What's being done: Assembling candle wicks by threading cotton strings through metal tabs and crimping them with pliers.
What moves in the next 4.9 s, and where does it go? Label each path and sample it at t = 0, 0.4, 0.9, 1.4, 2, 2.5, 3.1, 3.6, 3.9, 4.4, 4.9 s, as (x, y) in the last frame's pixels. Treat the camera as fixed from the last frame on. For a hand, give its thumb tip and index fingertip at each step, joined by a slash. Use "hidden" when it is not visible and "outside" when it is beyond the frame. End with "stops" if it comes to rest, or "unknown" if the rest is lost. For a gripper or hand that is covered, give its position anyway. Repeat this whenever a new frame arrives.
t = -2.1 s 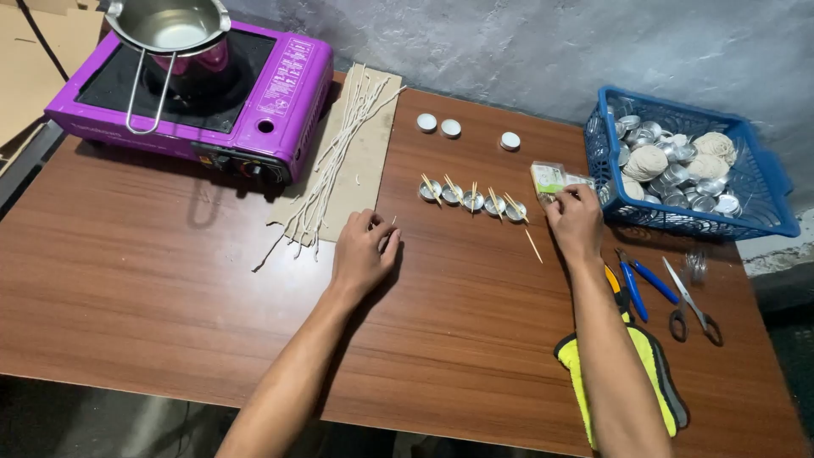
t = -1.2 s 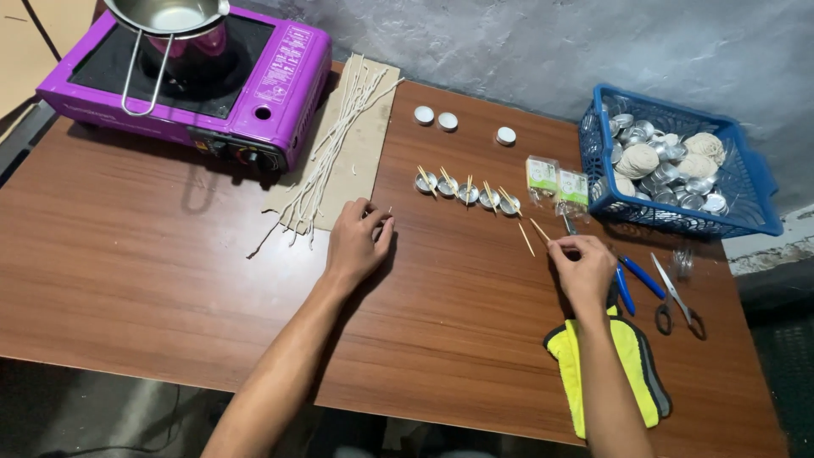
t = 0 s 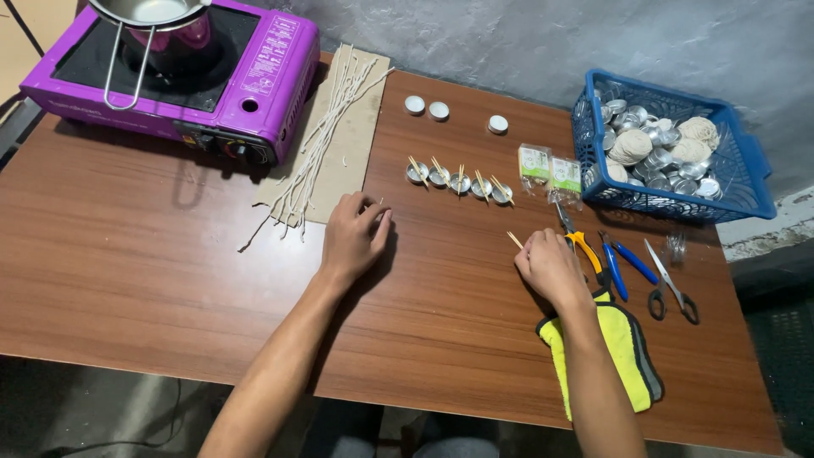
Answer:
pair of wooden toothpicks: (518, 242) (483, 259) (459, 276) (460, 270) (457, 265) (457, 264) (460, 260) (475, 251) (503, 235) (498, 240) (446, 238)
short white wick piece: (380, 201) (380, 201) (380, 201) (380, 201) (380, 201) (380, 201) (380, 201) (386, 201) (430, 219) (460, 221) (460, 221)
left hand: (387, 213)/(385, 213) (432, 248)/(435, 236) (449, 276)/(448, 271) (447, 275)/(449, 273) (444, 267)/(447, 267) (445, 271)/(446, 266) (426, 242)/(422, 235) (379, 207)/(376, 208) (423, 219)/(418, 220) (448, 222)/(449, 209) (431, 244)/(438, 237)
right hand: (526, 252)/(532, 255) (491, 270)/(496, 266) (469, 284)/(475, 280) (475, 268)/(470, 266) (472, 267)/(464, 262) (470, 263)/(465, 260) (476, 259)/(471, 258) (491, 251)/(487, 248) (521, 238)/(516, 235) (516, 242)/(512, 239) (460, 238)/(455, 234)

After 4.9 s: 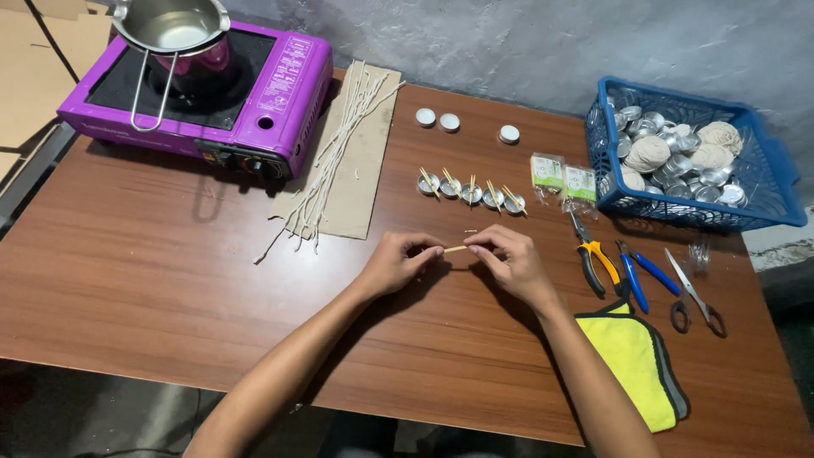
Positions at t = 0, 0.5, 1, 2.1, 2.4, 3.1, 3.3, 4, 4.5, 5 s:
short white wick piece: (471, 230) (471, 230) (471, 231) (471, 242) (468, 244) (458, 249) (457, 246) (455, 254) (453, 260) (452, 263)
left hand: (440, 254)/(448, 247) (438, 254)/(443, 251) (438, 253)/(443, 247) (435, 251)/(440, 248) (435, 251)/(439, 250) (437, 252)/(442, 252) (436, 252)/(441, 254) (437, 261)/(440, 261) (445, 270)/(451, 259) (435, 271)/(446, 261)
right hand: (470, 248)/(465, 244) (462, 244)/(456, 238) (478, 235)/(477, 225) (476, 242)/(472, 244) (468, 248)/(469, 242) (455, 254)/(458, 235) (458, 255)/(459, 233) (457, 258)/(452, 255) stops

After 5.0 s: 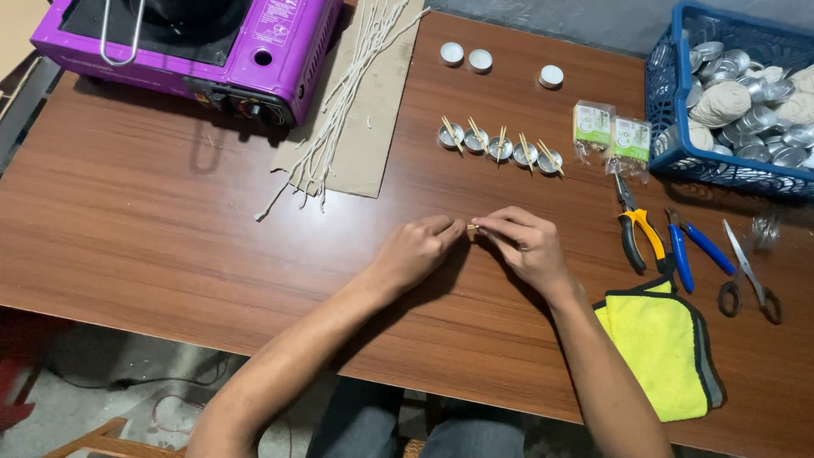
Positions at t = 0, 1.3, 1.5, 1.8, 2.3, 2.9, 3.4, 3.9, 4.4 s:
pair of wooden toothpicks: (472, 228) (479, 224) (477, 222) (475, 217) (475, 218) (467, 214) (467, 211) (471, 214) (486, 222)
coil of thin silver wire: (764, 230) (764, 230) (764, 230) (764, 230) (769, 231) (668, 264) (611, 267) (612, 267) (552, 250)
left hand: (452, 236)/(465, 225) (449, 233)/(464, 224) (445, 234)/(460, 223) (445, 229)/(457, 222) (451, 230)/(454, 223) (441, 222)/(448, 222) (440, 220)/(448, 218) (443, 224)/(450, 220) (455, 235)/(467, 225)
right hand: (477, 227)/(471, 224) (544, 195)/(536, 185) (621, 176)/(613, 167) (696, 207)/(696, 202) (751, 230)/(788, 246) (689, 267)/(692, 261) (693, 261)/(692, 246) (655, 171)/(674, 174) (547, 219)/(545, 207)

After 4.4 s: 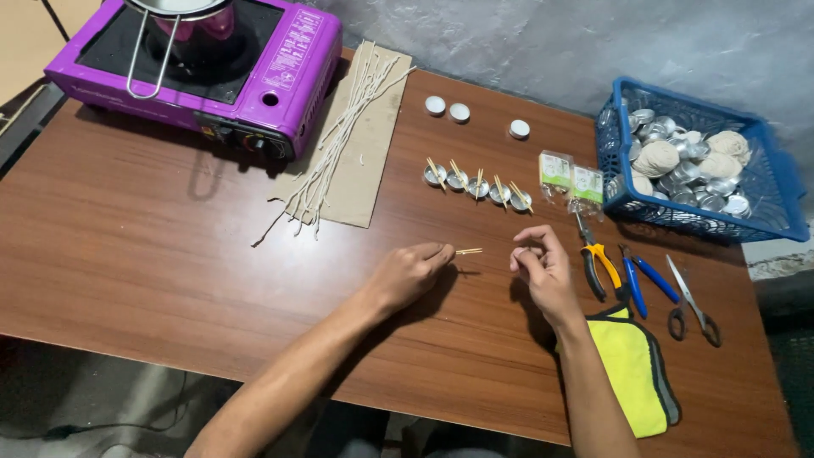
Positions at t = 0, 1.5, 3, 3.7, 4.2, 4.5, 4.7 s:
pair of wooden toothpicks: (466, 252) (468, 262) (475, 264) stops
coil of thin silver wire: (528, 271) (560, 290) stops
left hand: (437, 263)/(449, 254) (444, 275)/(459, 263) (446, 272)/(458, 265) (447, 272)/(460, 265) (448, 270)/(467, 262) stops
right hand: (520, 249)/(518, 238) (472, 269)/(465, 253) (475, 269)/(469, 265) (478, 270)/(473, 263) (479, 272)/(475, 260) (482, 273)/(475, 261) (479, 270)/(468, 262)

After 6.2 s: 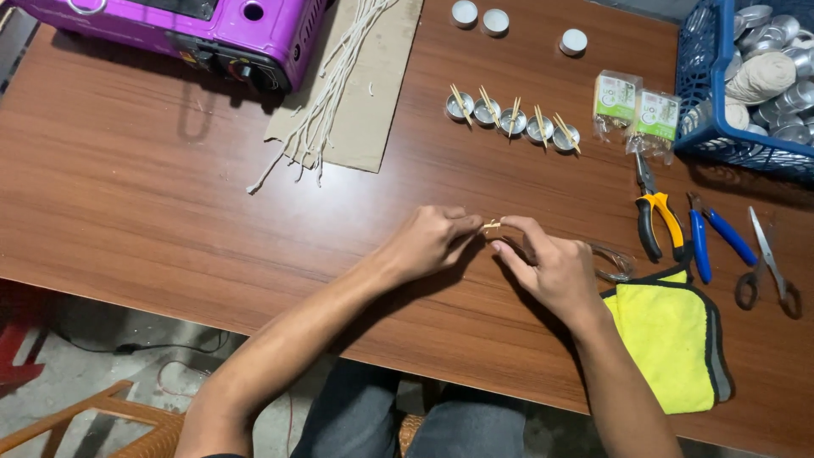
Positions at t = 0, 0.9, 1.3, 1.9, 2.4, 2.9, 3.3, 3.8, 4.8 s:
pair of wooden toothpicks: (491, 225) (501, 238) (506, 240) (504, 232) (502, 227) (502, 216) (511, 231) (499, 227) (498, 214)
coil of thin silver wire: (610, 262) (611, 266) (612, 267) (611, 267) (610, 266) (607, 261) (610, 265) (611, 262) (596, 281)
left hand: (475, 238)/(491, 234) (474, 242)/(487, 236) (483, 242)/(487, 238) (470, 240)/(485, 231) (475, 241)/(487, 235) (480, 229)/(489, 229) (484, 234)/(497, 235) (470, 239)/(481, 230) (467, 223)/(474, 220)
right hand: (502, 247)/(504, 227) (507, 246)/(506, 232) (511, 251)/(510, 236) (505, 242)/(508, 218) (500, 233)/(503, 229) (505, 236)/(503, 232) (505, 231)/(497, 228) (510, 242)/(506, 234) (512, 244)/(498, 236)

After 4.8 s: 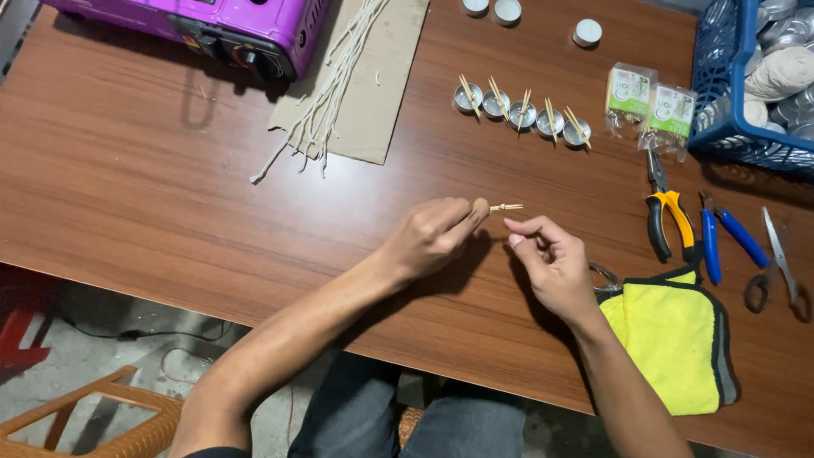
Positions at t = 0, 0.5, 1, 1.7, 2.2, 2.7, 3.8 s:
pair of wooden toothpicks: (504, 207) (516, 252) (509, 216) (504, 213) (524, 256) (502, 211) (490, 190)
short white wick piece: (504, 207) (513, 249) (504, 213) (501, 210) (522, 253) (501, 210) hidden
coil of thin silver wire: (602, 277) (623, 259) (583, 240) (533, 215) (604, 202) (618, 252) (602, 268)
left hand: (472, 216)/(479, 213) (487, 252)/(500, 252) (478, 224)/(492, 223) (474, 226)/(488, 223) (497, 258)/(514, 252) (476, 224)/(484, 223) (463, 208)/(468, 199)
right hand: (517, 238)/(503, 230) (513, 234)/(511, 232) (511, 245)/(502, 237) (512, 251)/(504, 245) (529, 228)/(522, 224) (518, 250)/(510, 246) (708, 237)/(715, 243)

